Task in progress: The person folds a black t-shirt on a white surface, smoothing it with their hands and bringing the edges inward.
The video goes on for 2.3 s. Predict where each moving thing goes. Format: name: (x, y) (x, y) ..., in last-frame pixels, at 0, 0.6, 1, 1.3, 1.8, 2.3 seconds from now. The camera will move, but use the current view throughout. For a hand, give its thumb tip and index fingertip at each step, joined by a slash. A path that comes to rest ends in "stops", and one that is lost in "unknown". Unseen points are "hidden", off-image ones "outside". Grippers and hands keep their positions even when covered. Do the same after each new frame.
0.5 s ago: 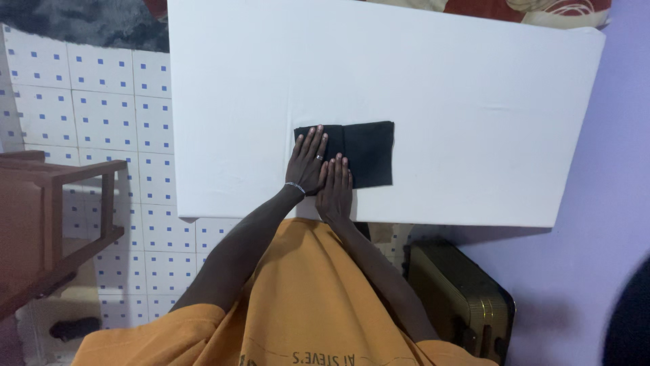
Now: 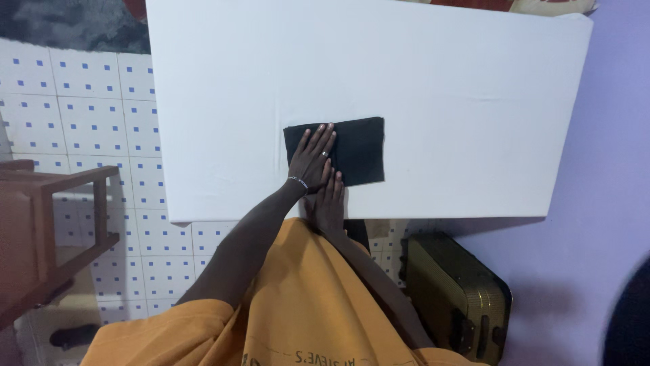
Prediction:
left hand: (328, 163)/(332, 131) (326, 159)/(331, 127) (329, 167)/(331, 139) (321, 203)/(322, 174) (301, 176)/(289, 154) (302, 166)/(293, 157)
right hand: (303, 199)/(327, 177) (299, 196)/(325, 172) (316, 196)/(328, 173) (320, 202)/(329, 177) (324, 188)/(330, 169) (322, 172)/(332, 152)

